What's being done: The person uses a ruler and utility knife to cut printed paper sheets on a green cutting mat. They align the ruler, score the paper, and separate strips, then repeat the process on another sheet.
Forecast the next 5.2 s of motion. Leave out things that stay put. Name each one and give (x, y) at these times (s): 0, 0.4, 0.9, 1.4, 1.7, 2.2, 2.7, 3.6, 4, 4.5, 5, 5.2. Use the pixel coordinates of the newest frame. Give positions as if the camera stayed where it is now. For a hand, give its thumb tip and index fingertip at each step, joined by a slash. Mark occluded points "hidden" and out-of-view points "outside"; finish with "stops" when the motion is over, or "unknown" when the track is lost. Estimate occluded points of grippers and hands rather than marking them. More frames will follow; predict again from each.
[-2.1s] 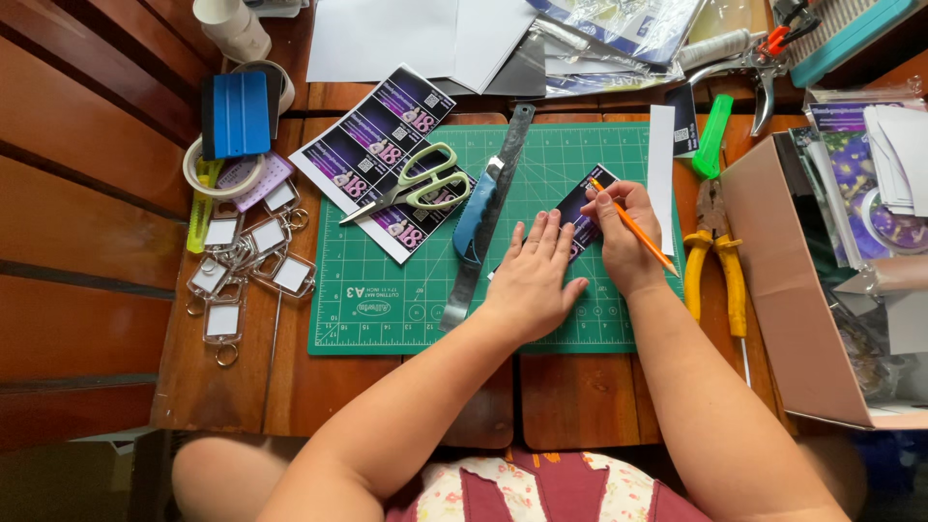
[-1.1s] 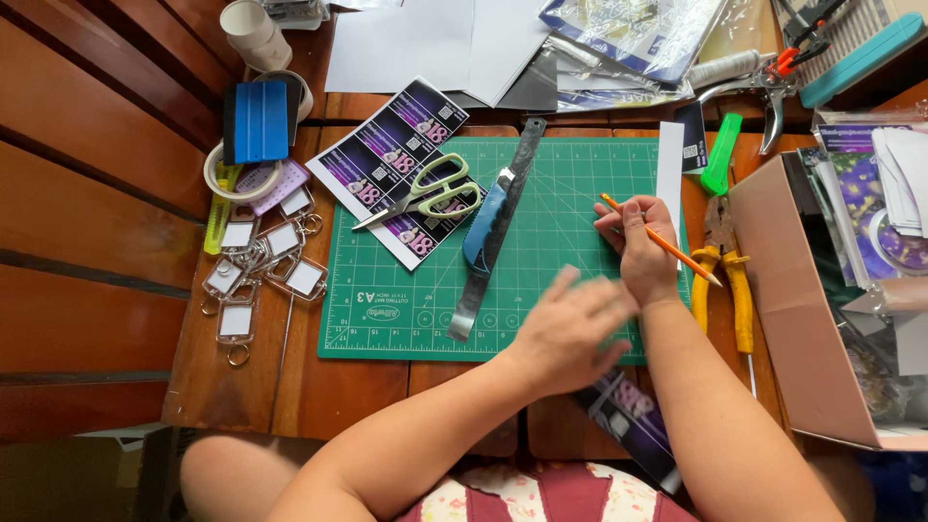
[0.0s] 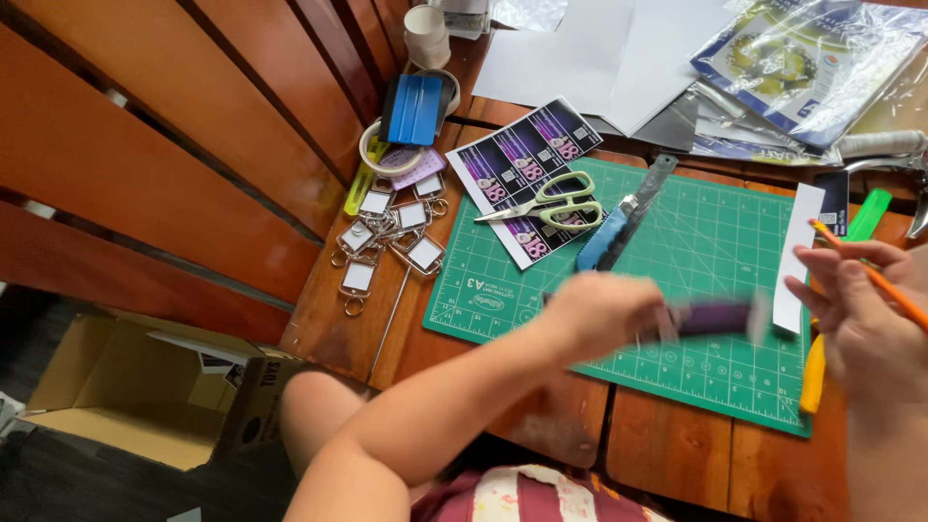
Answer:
orange pencil: (879, 281) (796, 273) (404, 261) (328, 248) stops
purple printed paper strip: (674, 318) (572, 207) (569, 213) (567, 208) (563, 212) (571, 209) (575, 208) (580, 210) (573, 213) stops
metal ruler: (616, 246) (616, 246) (616, 246) (616, 246) (616, 246) (616, 246) (616, 246) (616, 246) (616, 246) (640, 266) (662, 271) (660, 269)
blue utility knife: (605, 239) (605, 239) (605, 239) (605, 239) (605, 242) (662, 273) (751, 299) (769, 294) (777, 299) (718, 320) (693, 309) (684, 304)
left hand: (649, 320)/(648, 316) (607, 251)/(596, 212) (606, 271)/(603, 241) (604, 251)/(602, 228) (567, 242)/(573, 205) (591, 259)/(592, 223) (595, 259)/(595, 232) (601, 263)/(603, 238) (635, 264)/(630, 239) (646, 268)/(622, 248) (662, 268)/(645, 272) (648, 266)/(644, 268)
right hand: (847, 254)/(853, 249) (743, 285)/(729, 286) (375, 287)/(394, 266) (417, 248)/(411, 222) (600, 248)/(597, 233) (654, 278)/(671, 254) (768, 323)/(752, 289) (771, 313)/(769, 288) (777, 308)/(765, 281) (692, 309)/(697, 302) (670, 297)/(673, 288) (663, 292)/(666, 281)

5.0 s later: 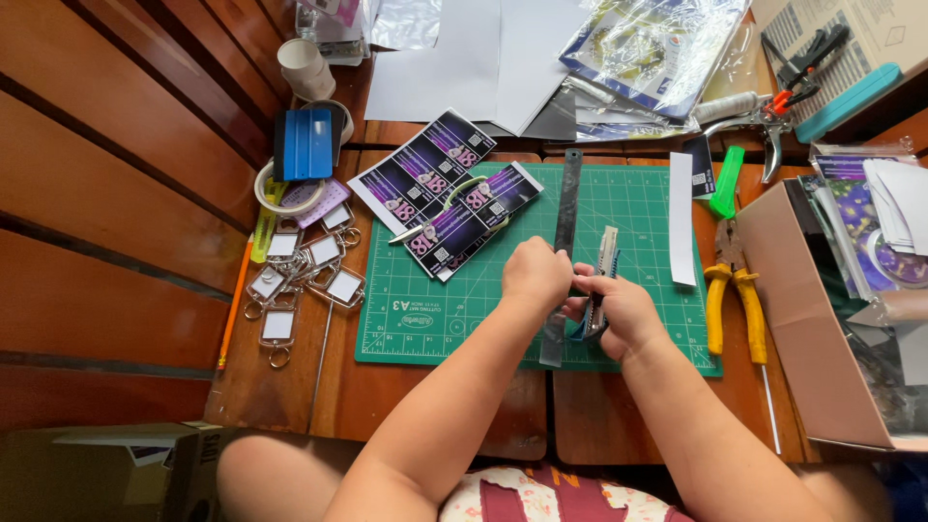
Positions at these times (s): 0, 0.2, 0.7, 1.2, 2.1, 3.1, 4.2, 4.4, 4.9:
purple printed paper strip: (471, 219) (471, 219) (471, 219) (471, 219) (480, 218) (522, 266) (530, 264) stops
metal ruler: (563, 257) (563, 255) (561, 255) (559, 254) (661, 289) (599, 297) (601, 310) stops
blue utility knife: (599, 286) (590, 282) (593, 269) (585, 261) (697, 308) (625, 307) (654, 377) stops
left hand: (562, 254)/(550, 261) (551, 255)/(550, 257) (545, 261)/(550, 250) (550, 266)/(553, 250) (511, 225)/(500, 186) (587, 270)/(597, 239) (596, 277)/(587, 238) stops
right hand: (576, 278)/(579, 270) (569, 275)/(571, 265) (570, 270)/(575, 264) (559, 264)/(566, 260) (659, 315)/(678, 292) (607, 327)/(610, 297) (635, 389)/(628, 348) stops

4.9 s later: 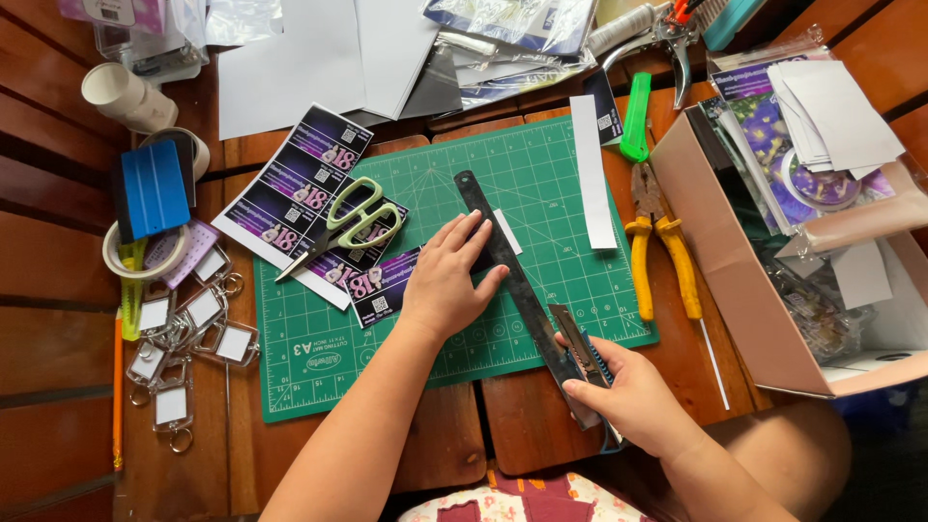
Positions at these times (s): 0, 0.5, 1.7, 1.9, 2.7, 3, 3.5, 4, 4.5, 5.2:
blue utility knife: (586, 365) (585, 366) (592, 362) (592, 363) (588, 363) (590, 365) (587, 365) (591, 365) (593, 364) (617, 362)
right hand: (567, 385)/(554, 341) (567, 385)/(555, 343) (571, 380)/(558, 340) (571, 379)/(558, 339) (572, 382)/(559, 341) (574, 383)/(559, 343) (572, 383)/(558, 342) (572, 383)/(559, 342) (576, 382)/(559, 341) (593, 377)/(586, 340)

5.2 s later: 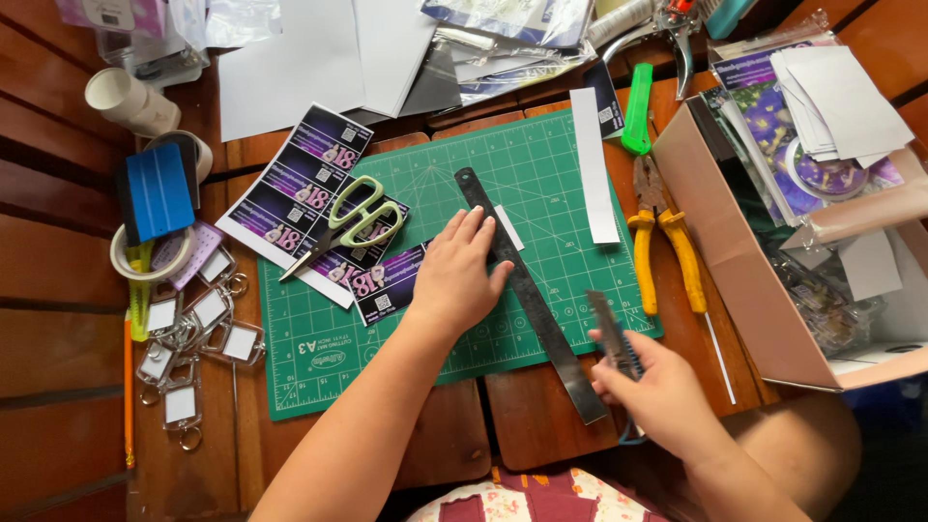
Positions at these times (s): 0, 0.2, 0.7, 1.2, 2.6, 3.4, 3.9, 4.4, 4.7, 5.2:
blue utility knife: (619, 355) (629, 325) (523, 245) (518, 249) (517, 250) (517, 251) (515, 255) (524, 273) (539, 304) (581, 246)
right hand: (595, 371)/(589, 334) (610, 327)/(625, 288) (517, 253)/(515, 215) (516, 258)/(508, 217) (514, 257)/(506, 216) (515, 259)/(506, 219) (518, 264)/(508, 225) (528, 282)/(515, 242) (546, 315)/(533, 271) (565, 273)/(581, 228)

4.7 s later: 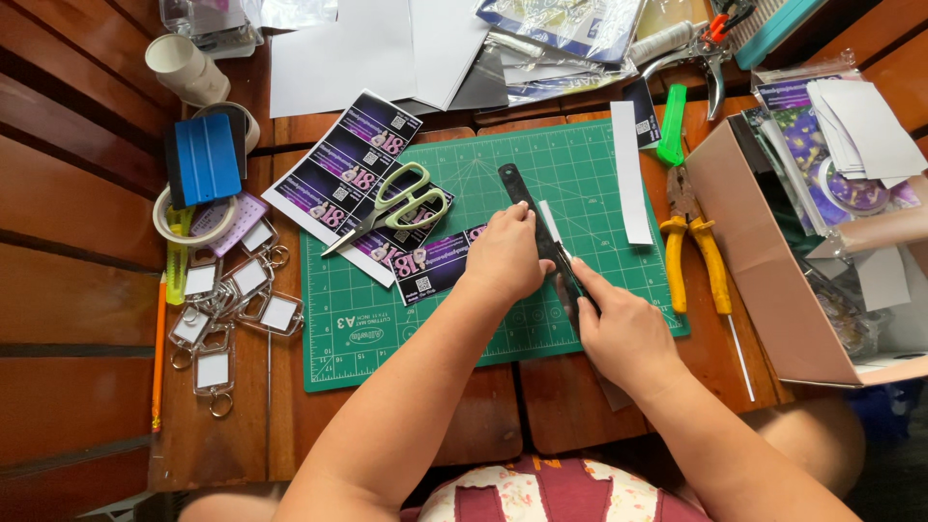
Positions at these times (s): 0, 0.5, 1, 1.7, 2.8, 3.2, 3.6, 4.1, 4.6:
purple printed paper strip: (468, 257) (468, 257) (460, 259) (455, 258) (525, 223) stops
metal ruler: (560, 286) (562, 288) (562, 286) (559, 284) (536, 262) stops
blue utility knife: (577, 294) (619, 244) (634, 200) (612, 354) (581, 341) stops
small white paper offcut: (550, 222) (550, 222) (611, 211) stops
left hand: (549, 270)/(527, 214) (548, 271)/(536, 216) (469, 294)/(454, 235) (480, 292)/(441, 233) (516, 245)/(520, 220) (529, 256)/(516, 214) stops
right hand: (585, 304)/(573, 263) (603, 267)/(619, 227) (615, 222)/(644, 195) (594, 394)/(618, 346) (577, 365)/(576, 311) (571, 370)/(569, 317) (574, 372)/(571, 319) stops

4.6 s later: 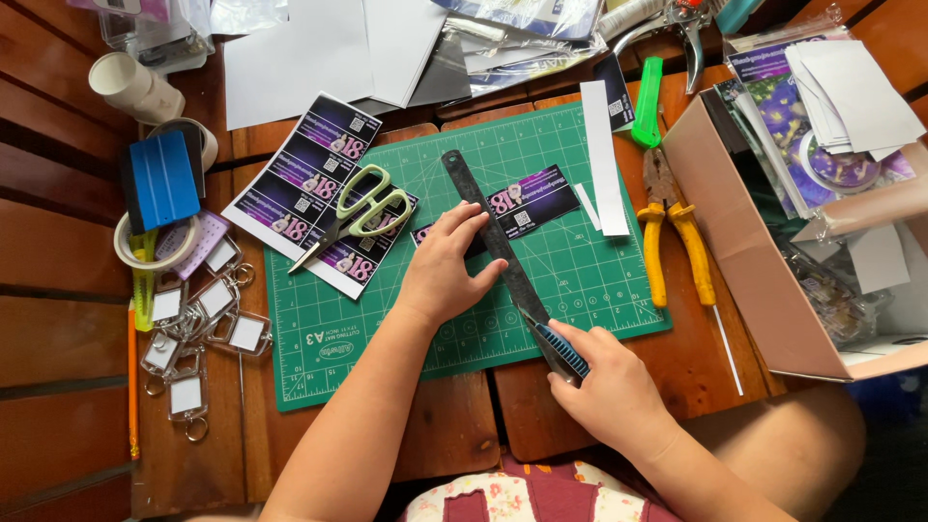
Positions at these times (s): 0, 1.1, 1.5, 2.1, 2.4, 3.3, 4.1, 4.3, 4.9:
blue utility knife: (560, 351) (556, 352) (557, 351) (558, 352) (558, 353) (512, 229) (503, 237) (505, 240) (562, 305)
right hand: (557, 377)/(551, 323) (555, 377)/(549, 323) (554, 377)/(550, 323) (554, 377)/(550, 323) (554, 377)/(550, 323) (510, 243)/(508, 203) (509, 249)/(499, 212) (510, 254)/(501, 215) (565, 330)/(559, 282)

